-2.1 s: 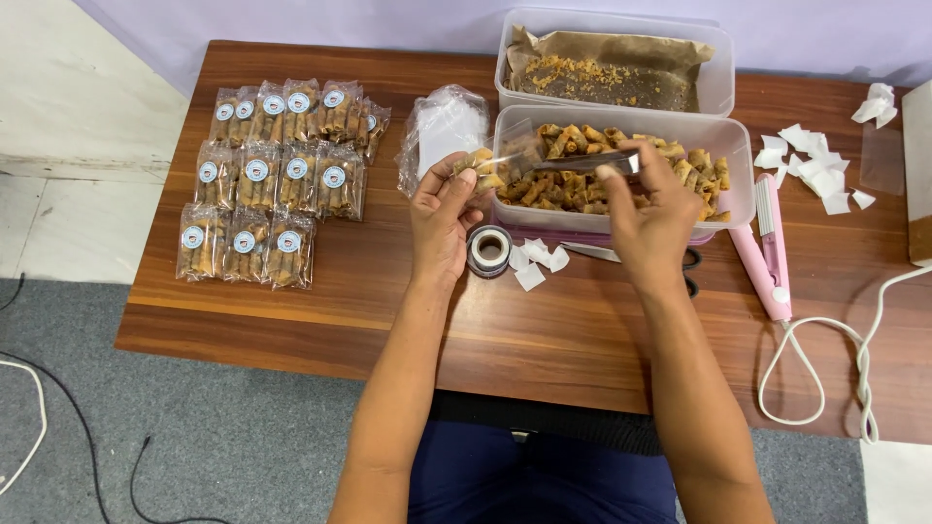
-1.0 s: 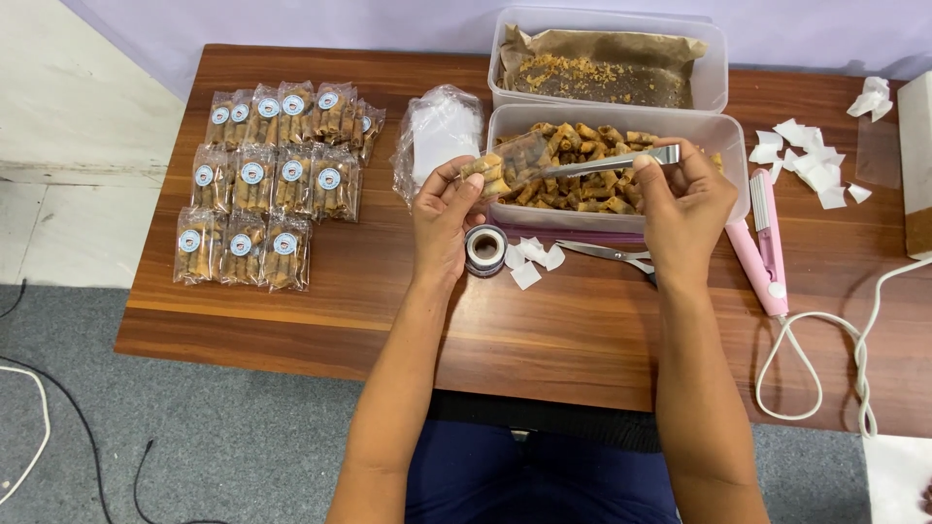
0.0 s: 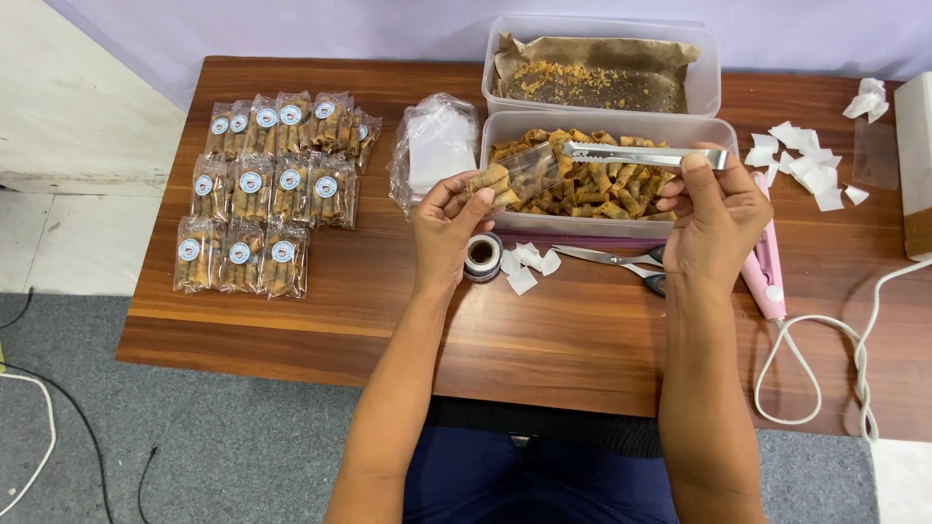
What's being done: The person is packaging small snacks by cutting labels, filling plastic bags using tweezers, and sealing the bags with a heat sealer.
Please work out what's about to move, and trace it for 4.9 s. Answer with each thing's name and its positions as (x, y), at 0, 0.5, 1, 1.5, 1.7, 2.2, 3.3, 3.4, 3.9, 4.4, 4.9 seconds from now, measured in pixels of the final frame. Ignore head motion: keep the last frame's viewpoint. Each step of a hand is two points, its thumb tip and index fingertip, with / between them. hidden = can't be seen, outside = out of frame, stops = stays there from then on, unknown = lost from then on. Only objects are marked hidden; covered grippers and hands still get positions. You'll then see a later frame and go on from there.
small clear plastic bag of snack rolls: (514, 176) (513, 176) (511, 176) (507, 175) (509, 177) (518, 197) (516, 194) (515, 195) (518, 204) (511, 190) (510, 189)
metal tongs: (644, 154) (641, 152) (637, 154) (629, 160) (628, 162) (643, 168) (637, 174) (637, 177) (620, 194) (622, 170) (616, 173)
left hand: (490, 196)/(482, 176) (491, 197)/(482, 177) (492, 199)/(482, 179) (488, 192)/(478, 173) (490, 193)/(480, 173) (501, 206)/(496, 180) (496, 205)/(492, 174) (497, 205)/(493, 176) (500, 212)/(496, 179) (496, 204)/(489, 182) (494, 203)/(489, 178)
right hand: (689, 154)/(690, 151) (687, 154)/(685, 159) (681, 158)/(684, 154) (675, 160)/(683, 146) (673, 160)/(680, 147) (686, 156)/(688, 144) (678, 168)/(690, 146) (677, 176)/(689, 151) (654, 199)/(667, 173) (666, 165)/(672, 154) (657, 169)/(664, 158)

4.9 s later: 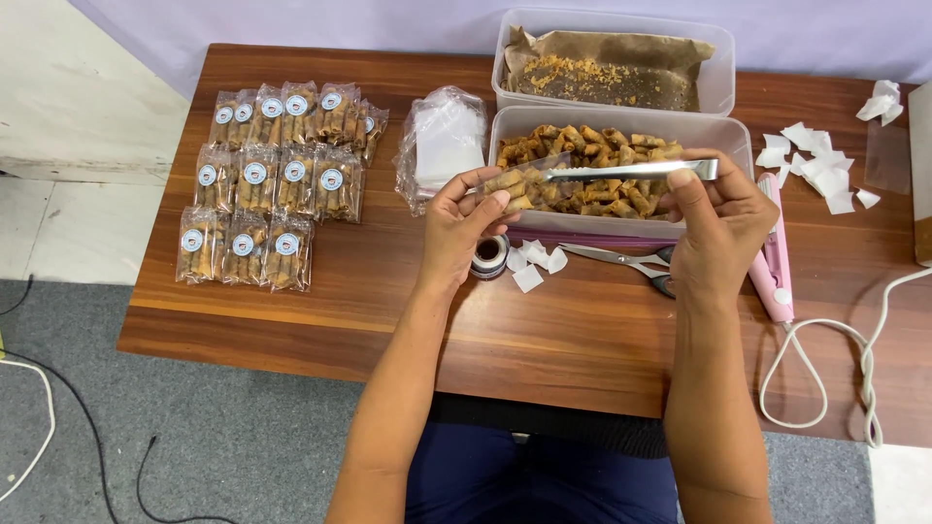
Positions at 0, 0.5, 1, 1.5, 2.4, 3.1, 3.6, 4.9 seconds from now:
metal tongs: (631, 170) (628, 174) (663, 158) (614, 170) (614, 173) (650, 157) (653, 164) (648, 153)
right hand: (674, 167)/(681, 156) (671, 167)/(676, 156) (704, 157)/(713, 141) (627, 186)/(633, 158) (631, 184)/(640, 160) (684, 155)/(688, 141) (687, 153)/(694, 143) (693, 152)/(698, 149)

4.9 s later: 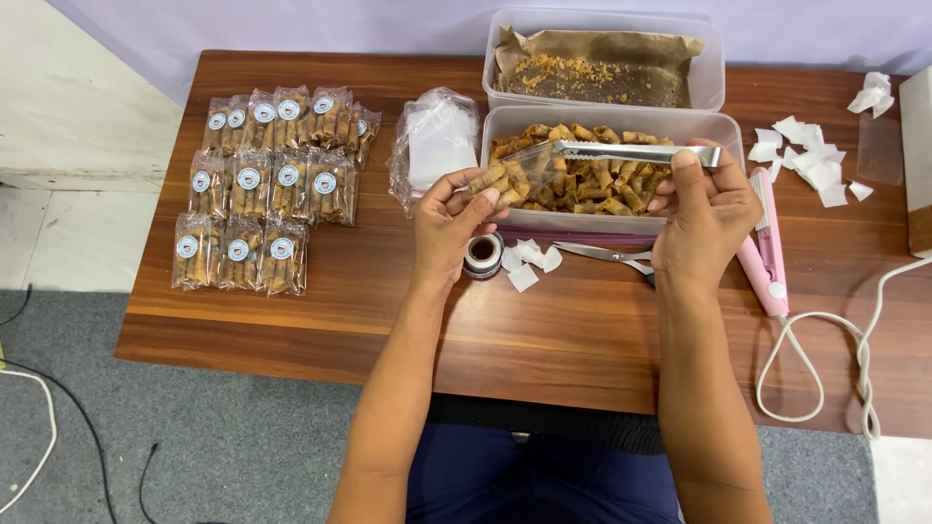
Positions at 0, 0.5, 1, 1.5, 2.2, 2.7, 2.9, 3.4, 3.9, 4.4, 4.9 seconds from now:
small clear plastic bag of snack rolls: (513, 175) (512, 176) (512, 179) (517, 175) (519, 176) (518, 177) (519, 177) (517, 178) (531, 186) (580, 236) (612, 268)
metal tongs: (638, 151) (628, 159) (631, 162) (668, 148) (636, 175) (654, 169) (655, 171) (650, 175) stops
left hand: (493, 194)/(485, 172) (494, 195)/(486, 173) (496, 195)/(489, 174) (494, 197)/(484, 174) (495, 195)/(485, 172) (496, 195)/(486, 172) (496, 195)/(486, 172) (495, 195)/(485, 173) (511, 210)/(505, 186) (572, 257)/(573, 229) (611, 296)/(607, 264)
right hand: (682, 150)/(687, 146) (671, 156)/(674, 151) (676, 157)/(679, 151) (700, 153)/(719, 140) (620, 210)/(642, 183) (633, 205)/(660, 195) (629, 209)/(657, 197) (628, 209)/(648, 198) (622, 215)/(655, 189) (630, 246)/(634, 225) (606, 278)/(614, 263)

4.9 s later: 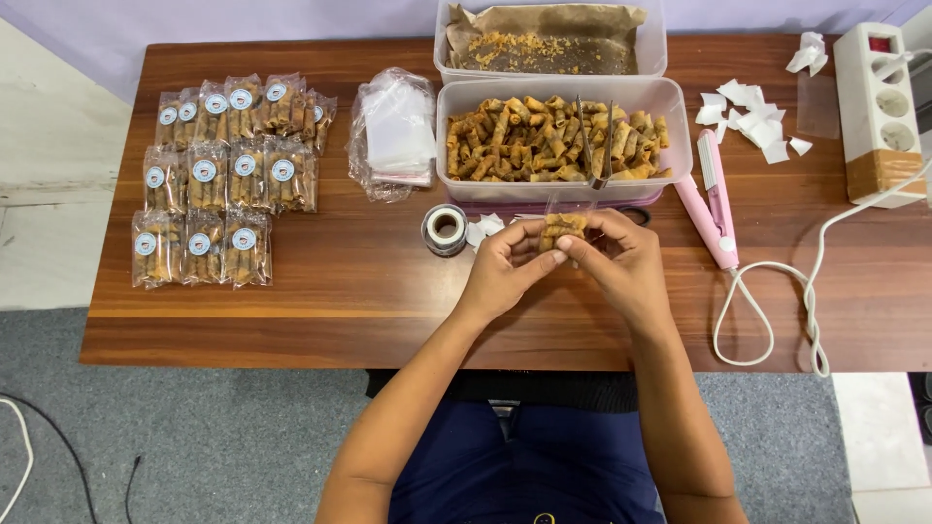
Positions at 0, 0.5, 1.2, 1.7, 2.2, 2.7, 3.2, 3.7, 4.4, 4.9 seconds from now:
pink heat sealer: (709, 205) (709, 205) (732, 181) (698, 188) (634, 229) (620, 227) (618, 225) (616, 223) (613, 221) (622, 203)
right hand: (558, 237)/(565, 222) (686, 220)/(700, 206) (719, 218)/(752, 218) (710, 246)/(720, 194) (663, 274)/(661, 212) (651, 268)/(650, 212) (654, 260)/(646, 212) (652, 251)/(643, 213) (650, 250)/(638, 211) (657, 240)/(645, 202)

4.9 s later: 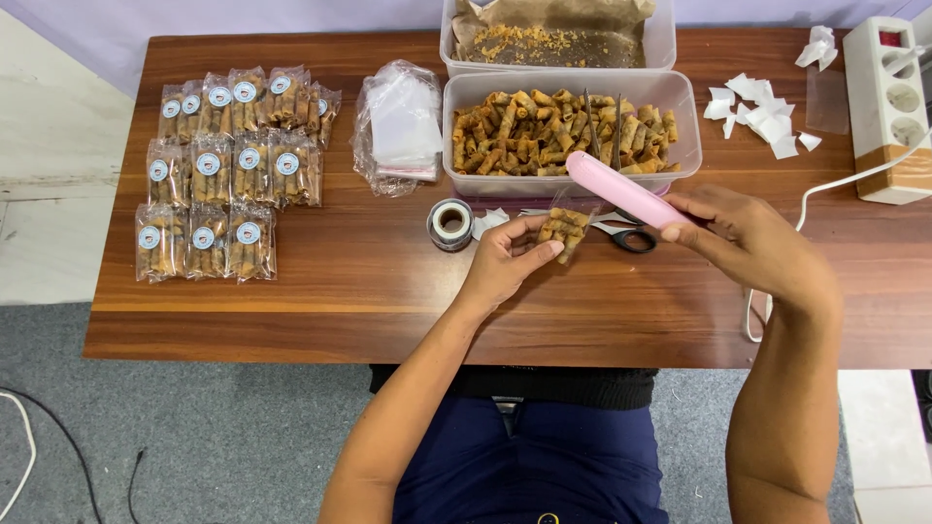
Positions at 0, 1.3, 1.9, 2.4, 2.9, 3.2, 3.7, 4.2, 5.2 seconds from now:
small clear plastic bag of snack rolls: (566, 229) (558, 239) (546, 243) (547, 230) (547, 224) (547, 222) (551, 225) (551, 225) (550, 240)
pink heat sealer: (632, 196) (608, 222) (605, 218) (617, 199) (625, 194) (659, 174) (761, 164) (722, 179) (710, 194)
left hand: (560, 246)/(560, 217) (559, 246)/(560, 223) (555, 242)/(558, 225) (549, 234)/(548, 207) (547, 235)/(544, 208) (547, 235)/(544, 209) (550, 236)/(549, 216) (552, 236)/(550, 215) (557, 250)/(548, 227)
right hand: (666, 235)/(653, 196) (643, 250)/(635, 211) (634, 256)/(638, 212) (649, 245)/(652, 209) (654, 235)/(654, 199) (669, 226)/(707, 176) (753, 205)/(785, 209) (705, 208)/(744, 209) (560, 218)/(559, 213)

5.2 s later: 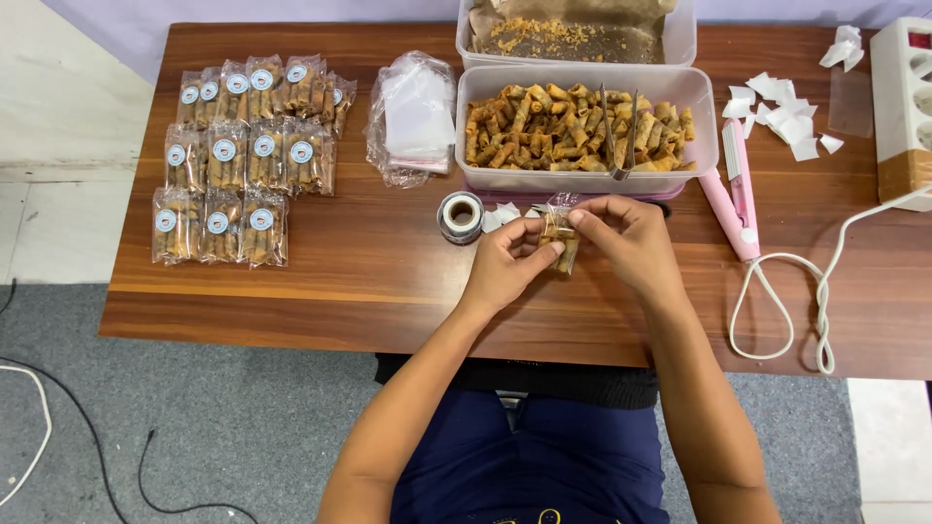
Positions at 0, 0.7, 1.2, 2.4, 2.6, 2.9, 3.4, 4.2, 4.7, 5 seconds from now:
small clear plastic bag of snack rolls: (561, 236) (548, 256) stops
black-handled scissors: (655, 208) (655, 208) (597, 216) (625, 239) (600, 240) (567, 226) (527, 199) (525, 192) (534, 202) (546, 224)
roll of sticker labels: (460, 217) (460, 217) (460, 217) (461, 214) (466, 215) (468, 210) (453, 216) (450, 217) (447, 217) (441, 215)
left hand: (567, 245)/(559, 222) (533, 253)/(539, 230) (539, 252)/(541, 232) (475, 230)/(472, 214) (484, 221)/(474, 211) (478, 218)/(472, 215) (444, 196)/(457, 176) (444, 217)/(447, 196) (446, 197)/(447, 167) (434, 184)/(431, 155)
right hand: (572, 213)/(570, 208) (554, 227)/(553, 226) (586, 218)/(592, 210) (668, 265)/(652, 258) (640, 265)/(620, 256) (599, 265)/(585, 250) (536, 256)/(534, 243) (535, 244)/(539, 234) (561, 252)/(549, 239) (562, 261)/(566, 251)

